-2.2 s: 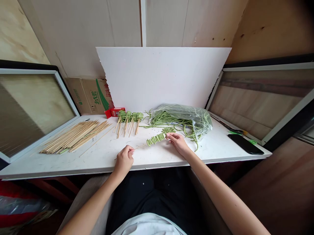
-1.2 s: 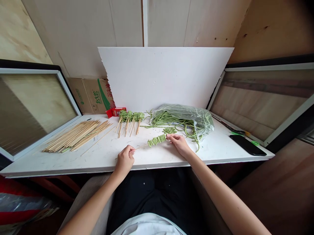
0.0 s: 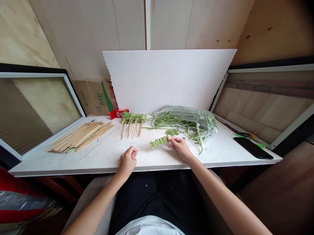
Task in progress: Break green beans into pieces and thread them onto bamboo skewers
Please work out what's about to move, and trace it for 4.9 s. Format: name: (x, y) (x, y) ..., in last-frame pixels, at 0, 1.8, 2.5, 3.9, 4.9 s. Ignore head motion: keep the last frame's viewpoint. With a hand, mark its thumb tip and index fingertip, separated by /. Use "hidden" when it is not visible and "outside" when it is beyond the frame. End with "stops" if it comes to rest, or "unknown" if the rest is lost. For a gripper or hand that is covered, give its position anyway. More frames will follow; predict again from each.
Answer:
bamboo skewer loaded with green bean pieces: (156, 143) hidden (126, 117) stops

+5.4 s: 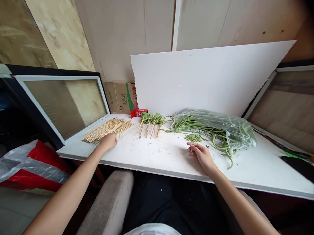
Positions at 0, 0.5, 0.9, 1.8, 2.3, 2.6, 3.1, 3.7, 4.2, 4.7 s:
bare bamboo skewer: (123, 136) (122, 133) (131, 140) (148, 147) (149, 147) (149, 146) (139, 140) stops
long green bean: hidden hidden hidden hidden hidden hidden hidden hidden (182, 120) (189, 119)
left hand: (116, 142)/(115, 142) (115, 140)/(112, 141) (126, 144)/(125, 143) (139, 149)/(138, 152) (139, 149)/(140, 150) (139, 148)/(140, 149) (160, 142)/(161, 143) (184, 128)/(183, 128) (178, 121)/(179, 122) (179, 122)/(178, 124)
right hand: (191, 144)/(187, 144) (191, 145)/(187, 146) (189, 146)/(186, 146) (214, 129)/(212, 130) (203, 125)/(202, 123) (193, 126)/(194, 123) (189, 123)/(191, 122) (187, 123)/(188, 124) (195, 125)/(192, 126) (203, 118)/(198, 119)

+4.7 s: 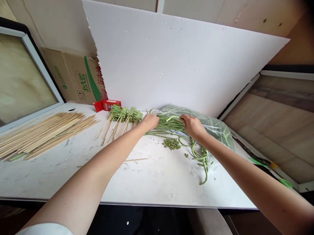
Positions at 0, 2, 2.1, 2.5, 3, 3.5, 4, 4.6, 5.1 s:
long green bean: (169, 119) (116, 173) (113, 171) (104, 173) (83, 190) (90, 181) (97, 177) (95, 181) (87, 188)
left hand: (157, 122)/(156, 123) (159, 185)/(162, 183) (151, 181)/(156, 179) (142, 176)/(147, 176) (143, 185)/(139, 190) (139, 177)/(137, 187) (139, 173)/(148, 171) (143, 176)/(145, 166) (143, 178)/(144, 178)

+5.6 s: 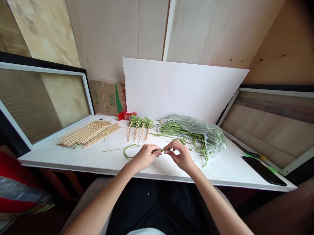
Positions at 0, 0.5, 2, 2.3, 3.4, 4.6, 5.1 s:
left hand: (162, 152)/(162, 155) (160, 155)/(161, 162) (159, 153)/(161, 154) (156, 150)/(160, 149) (158, 154)/(158, 155) (153, 151)/(155, 156) (155, 151)/(160, 151)
right hand: (165, 151)/(164, 150) (166, 153)/(163, 157) (165, 151)/(165, 153) (170, 149)/(170, 150) (165, 150)/(164, 150) (173, 145)/(173, 146) (172, 148)/(172, 152)

